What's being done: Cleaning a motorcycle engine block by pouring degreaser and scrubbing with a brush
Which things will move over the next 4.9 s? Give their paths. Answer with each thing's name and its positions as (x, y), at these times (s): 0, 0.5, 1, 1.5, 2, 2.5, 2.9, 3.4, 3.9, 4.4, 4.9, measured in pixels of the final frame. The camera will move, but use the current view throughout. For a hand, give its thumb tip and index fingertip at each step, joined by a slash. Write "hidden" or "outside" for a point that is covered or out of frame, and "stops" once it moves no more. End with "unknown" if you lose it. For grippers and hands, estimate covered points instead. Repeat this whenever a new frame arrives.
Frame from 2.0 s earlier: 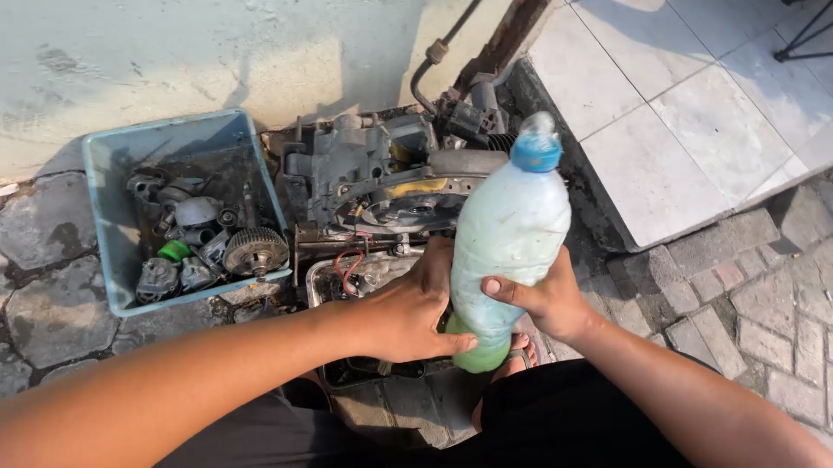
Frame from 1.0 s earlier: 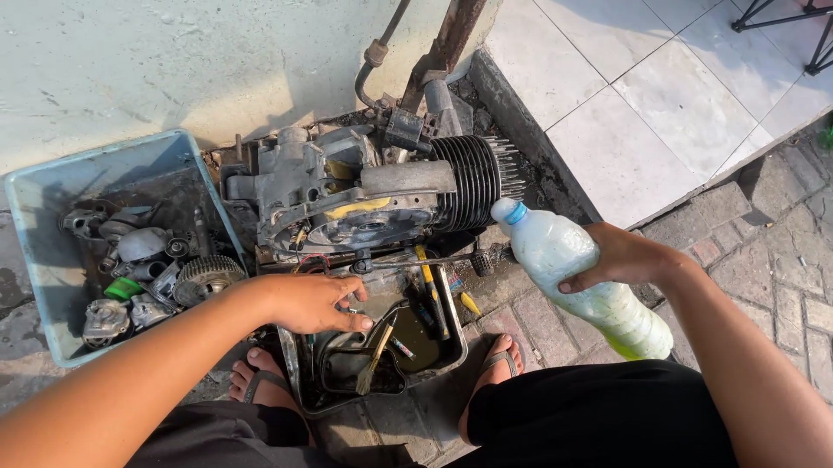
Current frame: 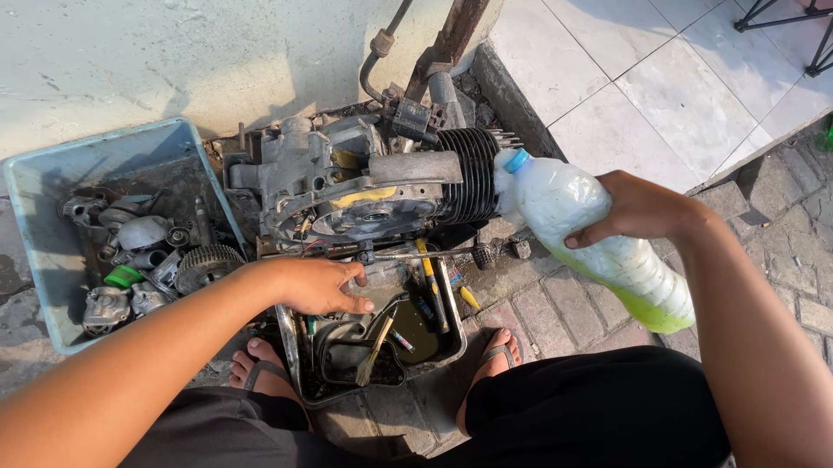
plastic bottle of green degreaser with blue cap: (596, 239) (605, 243) (583, 275) (578, 272) (569, 271) (576, 255) (580, 229) (563, 247) (572, 269) (590, 250) (603, 247)
left hand: (374, 309)/(365, 277) (368, 326)/(357, 292) (368, 317)/(355, 299) (368, 317)/(355, 299) (365, 317)/(350, 298) (364, 316)/(348, 296) (361, 312)/(346, 294) (360, 306)/(345, 291) (364, 308)/(350, 290) stops
right hand: (570, 246)/(564, 213) (579, 249)/(571, 229) (558, 292)/(558, 263) (553, 288)/(553, 256) (542, 291)/(542, 258) (546, 269)/(553, 236) (547, 240)/(557, 205) (539, 264)/(546, 235) (549, 288)/(556, 261) (560, 262)/(570, 234) (579, 251)/(581, 222)

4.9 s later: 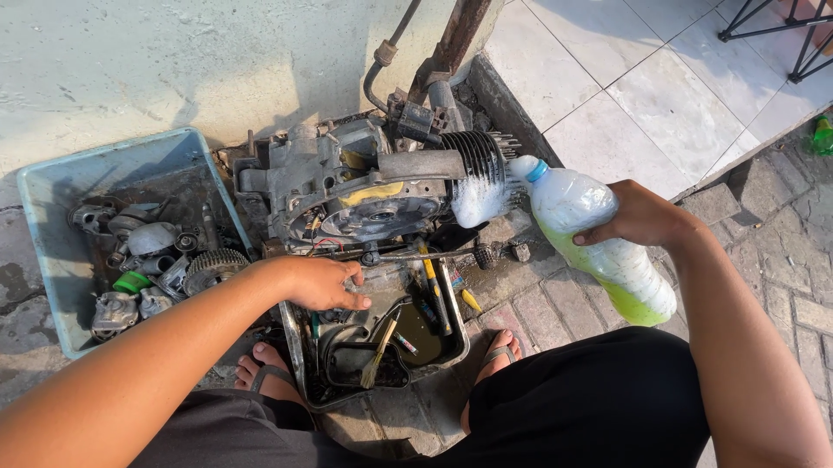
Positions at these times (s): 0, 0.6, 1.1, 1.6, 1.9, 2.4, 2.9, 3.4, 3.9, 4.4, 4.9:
plastic bottle of green degreaser with blue cap: (600, 241) (612, 263) (620, 252) hidden hidden (590, 189) (589, 207) (578, 181) (531, 148) (532, 163) (549, 157)
paintbrush with black-tipped wooden handle: (380, 350) (380, 350) (380, 350) (380, 350) (380, 350) (380, 350) (380, 350) (380, 350) (380, 350) (388, 338) (408, 325)
left hand: (372, 305)/(358, 286) (375, 306)/(362, 287) (374, 306)/(361, 287) (366, 311)/(355, 281) (369, 311)/(341, 288) (370, 308)/(356, 283) (367, 305)/(355, 273) (370, 309)/(350, 300) (329, 338)/(312, 334) (394, 348)/(377, 338) (400, 346)/(415, 324)
right hand: (577, 244)/(578, 218) (584, 266)/(579, 243) (588, 249)/(589, 227) (565, 221)/(566, 201) (567, 204)/(565, 182) (574, 180)/(577, 159) (574, 198)/(578, 168) (551, 209)/(567, 196) (525, 192)/(536, 184) (527, 196)/(533, 183) (571, 214)/(568, 191)

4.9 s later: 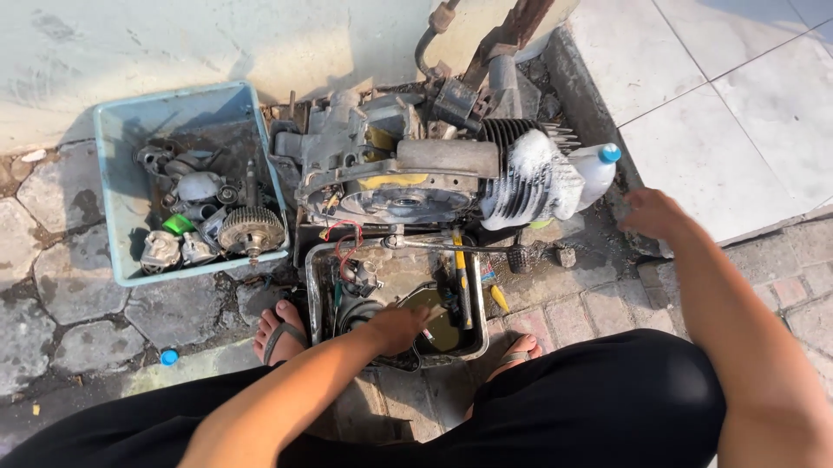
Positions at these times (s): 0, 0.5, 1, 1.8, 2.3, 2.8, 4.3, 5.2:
paintbrush with black-tipped wooden handle: (419, 312) (602, 260) (617, 162) (545, 186) (531, 175) (558, 196) (513, 250) (499, 255)
left hand: (404, 332)/(426, 313) (535, 274)/(552, 271) (351, 354)/(346, 315) (367, 163)/(380, 146) (366, 163)/(355, 181) (363, 162)/(349, 185) (365, 158)/(356, 192) (365, 159)/(352, 193)
right hand: (623, 226)/(626, 198) (540, 301)/(514, 247) (611, 164)/(610, 159) (533, 196)/(529, 191) (522, 185)/(510, 179) (552, 199)/(536, 197) (497, 275)/(504, 274) (502, 279)/(492, 264)

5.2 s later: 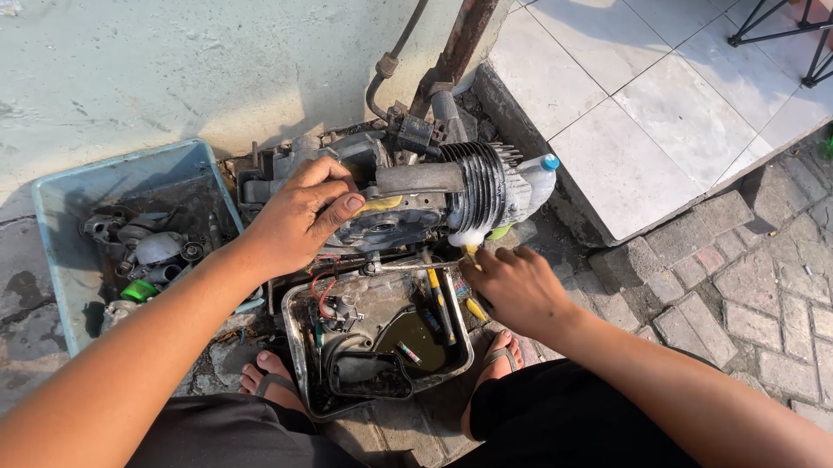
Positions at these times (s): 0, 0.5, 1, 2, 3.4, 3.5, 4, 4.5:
paintbrush with black-tipped wooden handle: (475, 265) (475, 271) (531, 221) (550, 218) (520, 142) (519, 142) (519, 143) (554, 138)
right hand: (483, 285)/(471, 273) (476, 299)/(474, 292) (528, 244)/(531, 240) (549, 224)/(531, 220) (522, 131)/(500, 128) (528, 136)/(507, 132) (522, 143)/(507, 140) (565, 117)/(534, 133)

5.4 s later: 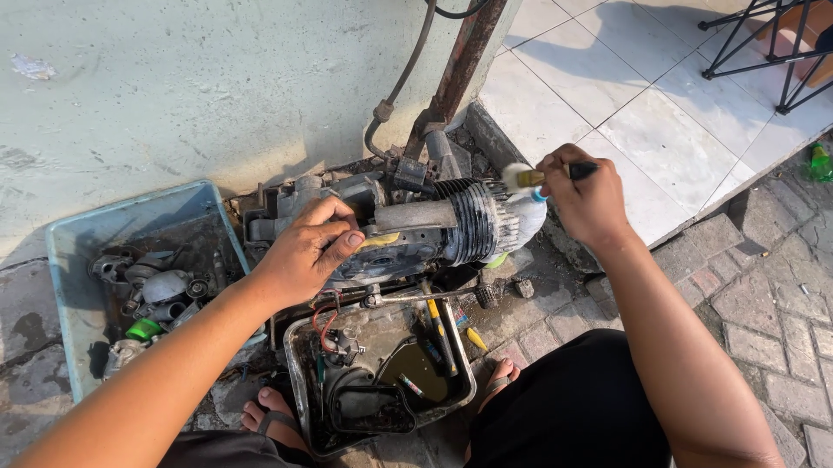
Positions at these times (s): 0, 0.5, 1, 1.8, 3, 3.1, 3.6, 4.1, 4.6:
paintbrush with black-tipped wooden handle: (547, 175) (493, 175) (483, 166) (494, 184) (476, 278) (469, 288) (470, 290) (471, 280) (475, 274)
right hand: (554, 163)/(543, 172) (491, 169)/(483, 186) (484, 155)/(474, 171) (488, 163)/(473, 182) (470, 298)/(484, 295) (460, 306)/(472, 300) (466, 304)/(473, 301) (470, 292)/(473, 287) (470, 297)/(471, 296)

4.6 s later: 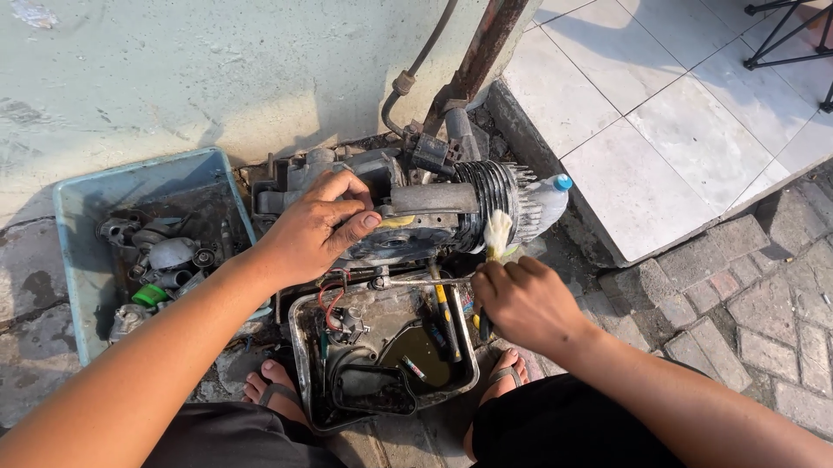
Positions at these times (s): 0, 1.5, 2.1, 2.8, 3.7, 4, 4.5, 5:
paintbrush with black-tipped wooden handle: (492, 264) (491, 272) (506, 265) (531, 199) (518, 193) (505, 187) (539, 186) (542, 174)
left hand: (373, 212)/(354, 242) (380, 213)/(360, 242) (379, 213)/(360, 243) (376, 212)/(359, 243) (374, 212)/(357, 242) (372, 209)/(356, 240) (371, 222)/(375, 234) (373, 213)/(355, 242)
right hand: (486, 288)/(486, 287) (498, 284)/(490, 278) (513, 273)/(503, 270) (552, 216)/(538, 201) (533, 213)/(518, 206) (531, 218)/(511, 200) (559, 205)/(564, 187) (540, 166)/(544, 157)

